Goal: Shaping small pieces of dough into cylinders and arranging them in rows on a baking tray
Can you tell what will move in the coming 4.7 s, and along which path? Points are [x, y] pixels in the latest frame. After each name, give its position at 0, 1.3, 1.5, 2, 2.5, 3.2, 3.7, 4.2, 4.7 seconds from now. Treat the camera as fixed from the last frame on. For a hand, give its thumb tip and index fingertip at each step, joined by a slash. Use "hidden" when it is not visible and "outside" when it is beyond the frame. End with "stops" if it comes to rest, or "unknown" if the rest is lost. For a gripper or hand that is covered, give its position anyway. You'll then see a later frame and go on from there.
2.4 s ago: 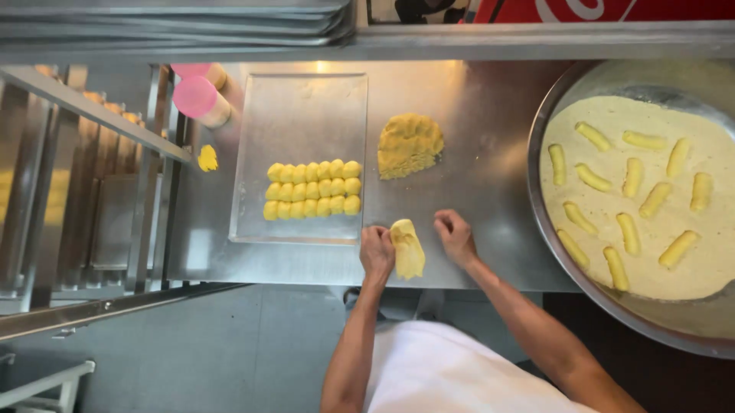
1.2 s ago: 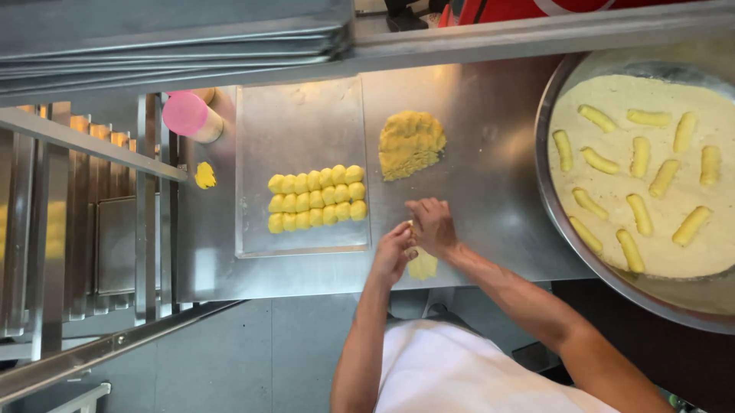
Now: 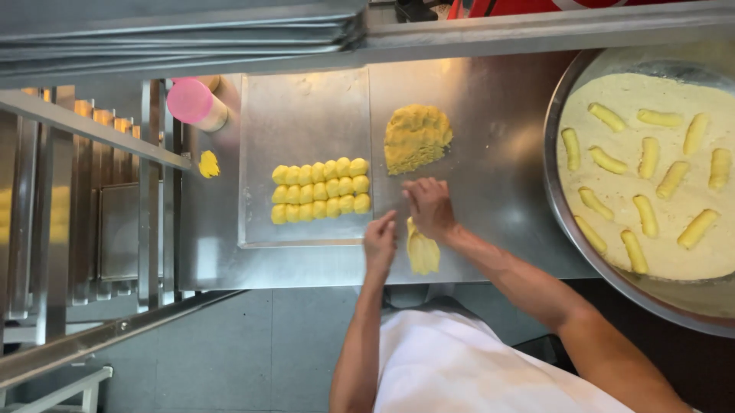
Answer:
pale yellow dough piece with filling: [423, 245] [427, 257] [426, 256] [427, 256] [435, 269] [471, 257] [471, 246] [470, 235] [612, 242]
left hand: [393, 224]/[395, 213] [415, 234]/[419, 223] [414, 232]/[417, 220] [420, 251]/[422, 238] [427, 284]/[430, 262] [458, 267]/[468, 235] [370, 258]/[354, 233] [437, 255]/[441, 222] [607, 253]/[623, 223]
right hand: [404, 195]/[404, 190] [423, 234]/[420, 222] [423, 232]/[419, 217] [427, 252]/[425, 238] [441, 282]/[434, 258] [476, 266]/[476, 246] [459, 132]/[491, 112] [445, 269]/[468, 245] outside

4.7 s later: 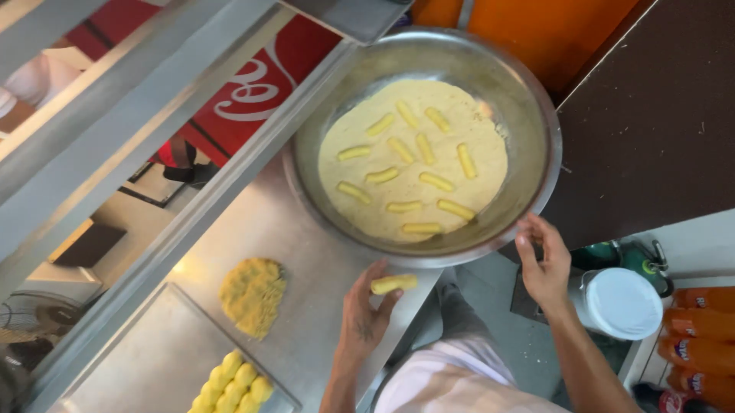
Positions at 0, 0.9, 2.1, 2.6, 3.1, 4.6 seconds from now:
left hand: [400, 292]/[387, 264] [361, 160]/[357, 170] [384, 185]/[390, 179] [397, 200]/[397, 184] [388, 199]/[385, 191] [395, 164]/[395, 166]
right hand: [517, 238]/[529, 215] [432, 105]/[432, 104] [463, 155]/[462, 161] [467, 172]/[475, 183] [472, 147]/[473, 153] [455, 147]/[452, 144]

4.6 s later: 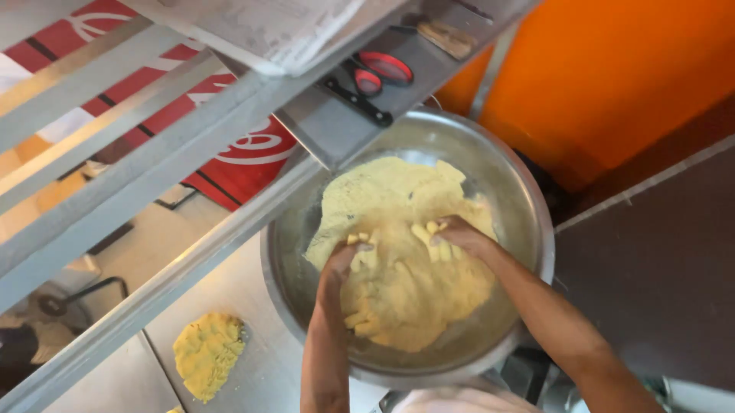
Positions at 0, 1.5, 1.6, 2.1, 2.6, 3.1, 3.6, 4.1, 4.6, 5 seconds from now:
left hand: [367, 245]/[369, 243] [361, 314]/[357, 310] [366, 316]/[362, 305] [345, 295]/[346, 299] [380, 240]/[366, 215] [368, 310]/[369, 301] [356, 296]/[357, 282] [380, 166]/[370, 162] [381, 171]/[370, 165] [370, 278]/[366, 253]
right hand: [431, 240]/[431, 233] [412, 326]/[411, 308] [413, 328]/[412, 310] [389, 287]/[387, 271] [402, 181]/[405, 169] [433, 321]/[417, 303] [390, 291]/[384, 283] [401, 154]/[401, 154] [398, 144]/[403, 144] [405, 220]/[398, 206]

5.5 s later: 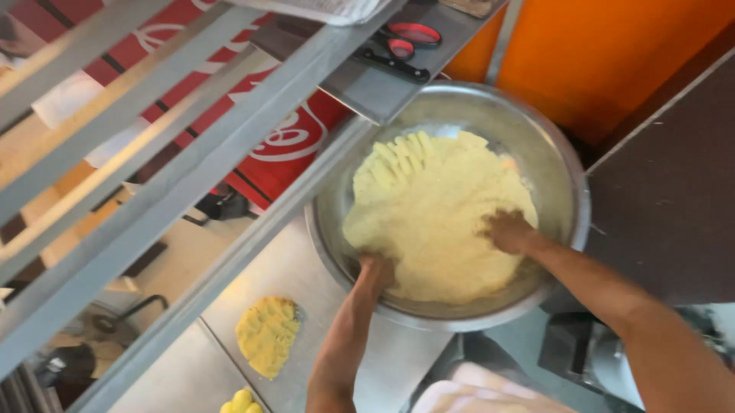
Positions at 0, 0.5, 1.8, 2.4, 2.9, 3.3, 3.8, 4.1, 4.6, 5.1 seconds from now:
mound of crumbly yellow filling: [268, 335] [268, 335] [266, 348] [283, 326] [272, 338] [276, 342] [269, 348] [267, 354] [254, 354] [247, 371]
left hand: [402, 279]/[398, 260] [436, 204]/[436, 194] [238, 373]/[246, 351] [275, 389]/[232, 356] [287, 394]/[242, 375] [246, 364]/[229, 355] outside/[200, 385] outside [188, 394]/[204, 367] [263, 357]/[241, 349]
right hand: [489, 247]/[481, 239] [484, 220]/[477, 225] [315, 348]/[304, 336] [257, 374]/[238, 356] [273, 377]/[262, 356] [253, 340]/[257, 315] [244, 376]/[233, 343] [227, 406]/[211, 378] [251, 337]/[246, 343] [338, 348]/[342, 330]

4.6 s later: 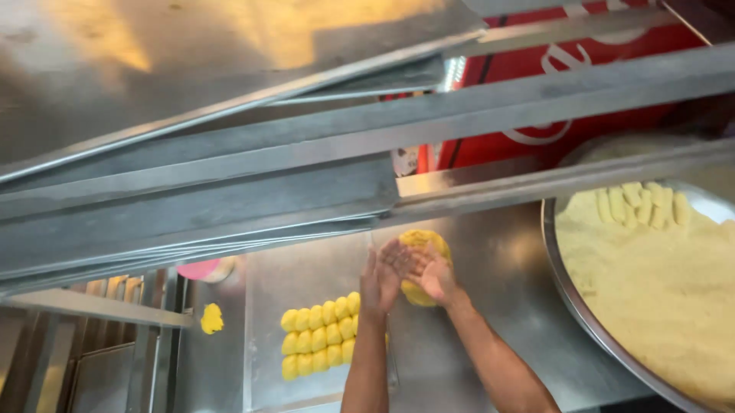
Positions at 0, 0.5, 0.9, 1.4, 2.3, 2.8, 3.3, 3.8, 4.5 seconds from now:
mound of crumbly yellow filling: [423, 266] [425, 275] [422, 275] [421, 280] [405, 275] [413, 274] [419, 270] [419, 270] [425, 271]
left hand: [373, 255]/[396, 244] [451, 273]/[437, 253] [446, 274]/[430, 247] [345, 365]/[325, 340] [266, 407]/[256, 392] [394, 398]/[381, 384] [373, 389]/[373, 380] [388, 395]/[386, 380] [423, 311]/[423, 296]
right hand: [434, 251]/[419, 253] [509, 318]/[513, 306] [461, 339]/[471, 299] [404, 318]/[397, 283] [383, 320]/[369, 300] [408, 317]/[416, 320] [372, 359]/[368, 322] [383, 317]/[382, 285] [421, 297]/[419, 278]

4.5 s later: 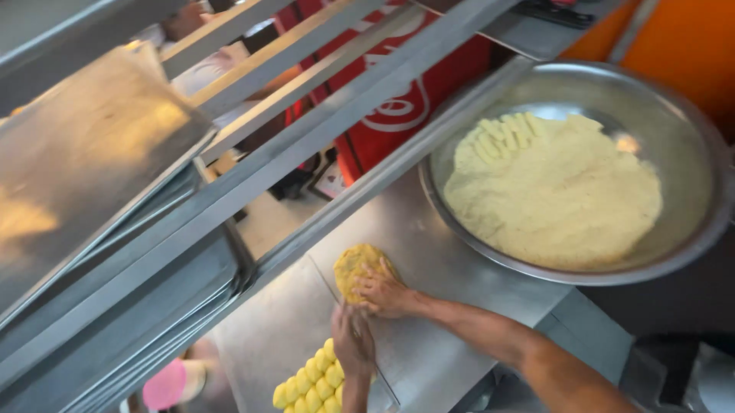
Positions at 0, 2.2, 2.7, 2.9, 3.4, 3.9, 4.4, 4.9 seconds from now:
small yellow dough ball: [283, 395] [283, 395] [283, 395] [283, 395] [283, 395] [283, 395] [286, 400] [420, 351]
right hand: [361, 301]/[353, 287] [583, 77]/[589, 76] outside [572, 2]/[581, 4] [565, 84]/[578, 67] [491, 338]/[491, 327] [453, 385]/[450, 374] [417, 349]/[425, 346]

